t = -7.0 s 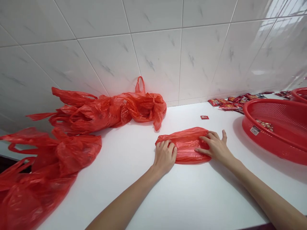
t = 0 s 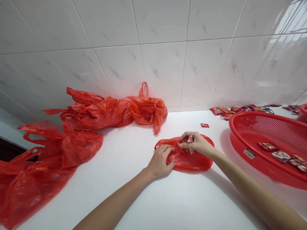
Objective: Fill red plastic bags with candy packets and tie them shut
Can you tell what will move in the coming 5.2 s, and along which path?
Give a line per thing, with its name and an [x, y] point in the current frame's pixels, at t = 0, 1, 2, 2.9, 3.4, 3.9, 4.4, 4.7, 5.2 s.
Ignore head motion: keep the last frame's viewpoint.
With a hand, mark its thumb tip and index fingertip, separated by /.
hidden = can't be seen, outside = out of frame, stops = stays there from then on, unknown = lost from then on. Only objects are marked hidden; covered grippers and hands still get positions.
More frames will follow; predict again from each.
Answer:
red plastic bag: [188, 157] [184, 156] [185, 155] [184, 152] [183, 144] stops
pink and white candy packet: [190, 144] [182, 156] [178, 156] [179, 154] [174, 147] [184, 154] [183, 154] stops
small red candy packets: [185, 147] [180, 147] [176, 144] [180, 144] stops
left hand: [172, 160]/[176, 152] [171, 154]/[175, 145] [169, 145]/[171, 138] [173, 156]/[175, 150] [173, 149]/[175, 146] [185, 162]/[180, 171] [185, 162]/[179, 171] [185, 162]/[178, 172] [182, 163]/[176, 174]
right hand: [178, 147]/[182, 142] [186, 152]/[179, 145] [177, 143]/[181, 142] [186, 136]/[184, 135] [185, 145]/[181, 139] [190, 140]/[191, 138] [186, 148]/[187, 149] [186, 149]/[184, 151] [185, 149]/[185, 151]

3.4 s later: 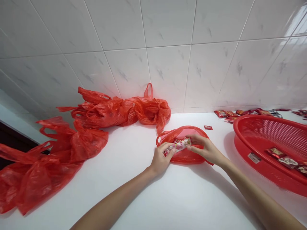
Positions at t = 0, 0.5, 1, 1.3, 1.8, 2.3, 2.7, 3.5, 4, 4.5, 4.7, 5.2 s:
pink and white candy packet: [177, 147] [186, 154] [185, 154] [185, 154] [185, 156] [182, 148] [181, 149] [180, 149] [186, 143] [190, 143] stops
left hand: [175, 149]/[177, 146] [187, 162]/[181, 171] [187, 162]/[180, 171] [187, 162]/[179, 172] [184, 162]/[178, 174] [183, 157]/[181, 165] [183, 157]/[178, 166] [181, 156]/[177, 164] [171, 151]/[174, 156] [165, 147]/[165, 138] [165, 147]/[162, 133] [160, 140]/[158, 131]
right hand: [187, 146]/[184, 139] [193, 141]/[193, 139] [188, 148]/[190, 149] [188, 149]/[186, 151] [188, 149]/[187, 151] [185, 154]/[186, 159] [185, 152]/[186, 159] [184, 154]/[182, 158] [188, 145]/[185, 150] [198, 143]/[199, 137] [203, 152]/[205, 132] [211, 137]/[211, 129]

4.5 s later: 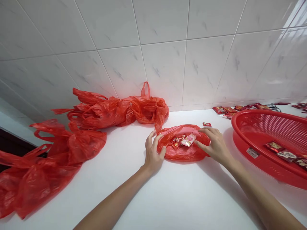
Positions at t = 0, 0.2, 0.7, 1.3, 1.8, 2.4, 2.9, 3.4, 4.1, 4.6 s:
red plastic bag: [183, 144] [185, 145] [186, 148] [183, 152] [184, 166] [182, 148] [190, 143] [188, 140] [174, 139] [177, 137]
left hand: [163, 146]/[163, 136] [163, 146]/[160, 132] [157, 138]/[156, 130] [145, 93]/[145, 89] [191, 98]/[190, 88] [180, 87]/[181, 85] [163, 113]/[150, 92] [174, 117]/[169, 114] [161, 109]/[156, 112] [151, 109]/[141, 109]
right hand: [196, 140]/[197, 134] [201, 149]/[203, 129] [209, 134]/[209, 126] [217, 72]/[211, 65] [196, 84]/[184, 73] [181, 129]/[172, 119] [195, 118]/[188, 117] [202, 114]/[196, 114] [196, 117]/[191, 115] [200, 111]/[201, 114]

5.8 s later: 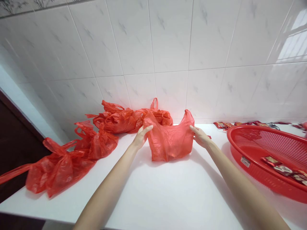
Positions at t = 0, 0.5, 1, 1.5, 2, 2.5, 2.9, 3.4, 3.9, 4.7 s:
red plastic bag: [170, 141] [172, 140] [176, 141] [176, 146] [176, 150] [176, 152] [171, 154] [174, 153] [174, 153] [164, 145]
left hand: [154, 126]/[153, 123] [156, 126]/[154, 124] [157, 121]/[158, 120] [166, 120]/[166, 122] [176, 127]/[181, 125] [170, 127]/[172, 126] [170, 135]/[165, 135] [170, 138]/[171, 134] [174, 143]/[176, 130] [162, 132]/[161, 136]
right hand: [188, 125]/[185, 129] [189, 127]/[184, 123] [193, 123]/[193, 125] [184, 126]/[184, 128] [178, 133]/[180, 134] [175, 140]/[171, 132] [177, 137]/[168, 128] [177, 138]/[176, 137] [171, 136]/[175, 133] [196, 142]/[197, 147]

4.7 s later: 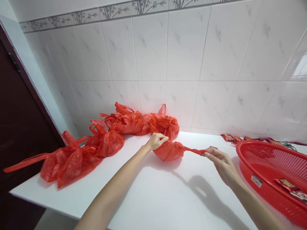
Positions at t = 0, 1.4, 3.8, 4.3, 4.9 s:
red plastic bag: [170, 150] [188, 161] [93, 140] stops
left hand: [169, 137]/[168, 142] [198, 146]/[199, 147] [139, 117]/[139, 114] [170, 130]/[168, 122] [164, 120]/[166, 120]
right hand: [204, 151]/[205, 157] [196, 153]/[188, 139] [211, 192]/[206, 182] unknown

